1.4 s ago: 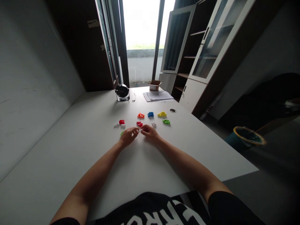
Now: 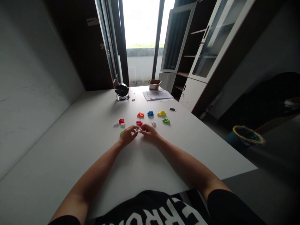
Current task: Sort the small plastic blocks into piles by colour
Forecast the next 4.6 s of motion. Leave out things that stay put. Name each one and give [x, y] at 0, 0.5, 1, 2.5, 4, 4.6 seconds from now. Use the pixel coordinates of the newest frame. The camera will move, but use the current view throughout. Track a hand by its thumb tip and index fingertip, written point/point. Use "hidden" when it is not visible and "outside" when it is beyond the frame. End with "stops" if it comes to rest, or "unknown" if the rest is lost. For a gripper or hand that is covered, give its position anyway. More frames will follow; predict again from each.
white plastic block: [139, 130] [139, 130] [139, 129] [149, 126] stops
right hand: [140, 132]/[141, 130] [141, 133]/[140, 130] [140, 132]/[140, 128] [150, 125]/[150, 125] stops

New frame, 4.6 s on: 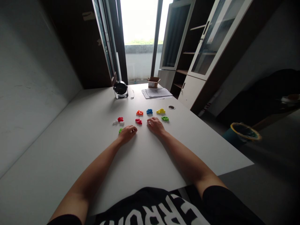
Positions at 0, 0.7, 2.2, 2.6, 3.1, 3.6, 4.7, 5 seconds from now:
white plastic block: [115, 123] [115, 123] [115, 123] [115, 123] [115, 123] [115, 122] [137, 126] [138, 128]
left hand: [135, 132]/[137, 132] [135, 131]/[137, 132] [135, 131]/[137, 132] [132, 129]/[134, 129] [125, 125]/[125, 124] [117, 124]/[118, 122] [135, 128]/[136, 121] [137, 129]/[139, 123]
right hand: [149, 123]/[147, 122] [152, 122]/[151, 120] [151, 123]/[149, 122] [151, 123]/[149, 122] [151, 124]/[149, 122] [152, 122]/[151, 119] [141, 130]/[138, 124] [140, 131]/[138, 128]

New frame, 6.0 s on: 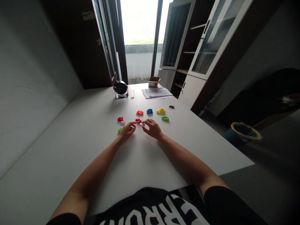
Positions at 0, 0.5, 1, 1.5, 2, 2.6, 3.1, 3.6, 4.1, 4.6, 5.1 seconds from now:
white plastic block: [142, 124] [152, 122] [150, 123] [150, 123] [149, 124] [150, 123] stops
white plastic block: [122, 123] [122, 123] [122, 123] [122, 123] [122, 123] [122, 123] [122, 123] [122, 123] [126, 125] [137, 130] [138, 131]
left hand: [135, 129]/[137, 124] [135, 130]/[138, 127] [136, 131]/[139, 128] [136, 131]/[139, 129] [136, 131]/[139, 129] [136, 131]/[139, 129] [135, 131]/[138, 129] [124, 125]/[124, 121] [128, 127]/[129, 124] [136, 131]/[138, 128] [137, 133]/[138, 131]
right hand: [144, 127]/[142, 124] [153, 121]/[152, 118] [150, 123]/[149, 121] [150, 124]/[149, 121] [150, 125]/[148, 123] [151, 123]/[150, 120] [151, 123]/[150, 120] [151, 122]/[150, 120] [149, 123]/[147, 123] [141, 132]/[140, 129] [140, 133]/[140, 131]

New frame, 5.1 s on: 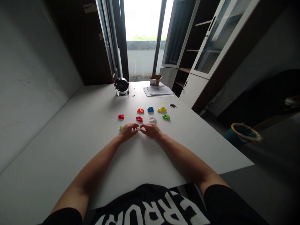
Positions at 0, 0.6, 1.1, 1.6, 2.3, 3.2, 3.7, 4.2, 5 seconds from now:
white plastic block: [139, 129] [139, 129] [139, 129] [139, 127] [140, 127] [140, 127] [140, 127] [140, 126] [150, 116]
right hand: [141, 130]/[141, 128] [141, 131]/[142, 128] [142, 129]/[142, 127] [141, 129]/[143, 129] [141, 130]/[141, 127] [141, 129]/[141, 128] [142, 128]/[141, 126] [142, 129]/[141, 126] [153, 118]/[152, 117]

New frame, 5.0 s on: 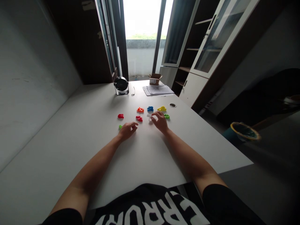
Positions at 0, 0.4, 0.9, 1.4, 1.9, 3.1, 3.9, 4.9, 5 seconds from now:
flat green plastic block: [120, 126] [120, 126] [120, 126] [120, 126] [120, 126] [128, 124] [127, 123] [137, 123] [138, 124]
green plastic block: [120, 128] [120, 128] [120, 128] [120, 128] [120, 128] [130, 126] stops
left hand: [136, 128]/[138, 126] [136, 128]/[138, 128] [136, 128]/[138, 129] [136, 128]/[138, 129] [129, 129]/[136, 128] [126, 125]/[131, 123] [124, 124]/[127, 120] [135, 125]/[137, 122] [135, 124]/[136, 122]
right hand: [152, 117]/[152, 116] [154, 117]/[154, 117] [154, 118]/[154, 117] [155, 118]/[154, 117] [156, 118]/[154, 117] [157, 118]/[156, 117] [157, 118]/[155, 117] [139, 126]/[139, 125] [140, 126]/[139, 125]

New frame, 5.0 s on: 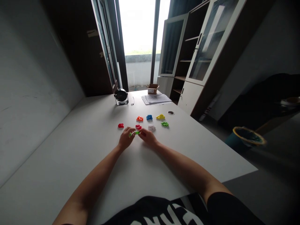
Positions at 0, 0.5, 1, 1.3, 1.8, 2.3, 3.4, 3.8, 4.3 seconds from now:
flat green plastic block: [137, 133] [137, 133] [138, 133] [138, 133] [146, 127] [160, 125] [163, 124] stops
left hand: [134, 133]/[136, 131] [135, 132]/[135, 136] [136, 133]/[135, 137] [137, 134]/[136, 136] [126, 133]/[130, 129] [128, 135]/[133, 133] stops
right hand: [139, 134]/[139, 134] [139, 135]/[138, 133] [140, 134]/[139, 133] [141, 134]/[140, 133] [149, 128]/[149, 127] [161, 125]/[163, 125] [164, 126]/[164, 125] [164, 125]/[165, 123] [166, 126]/[164, 124]

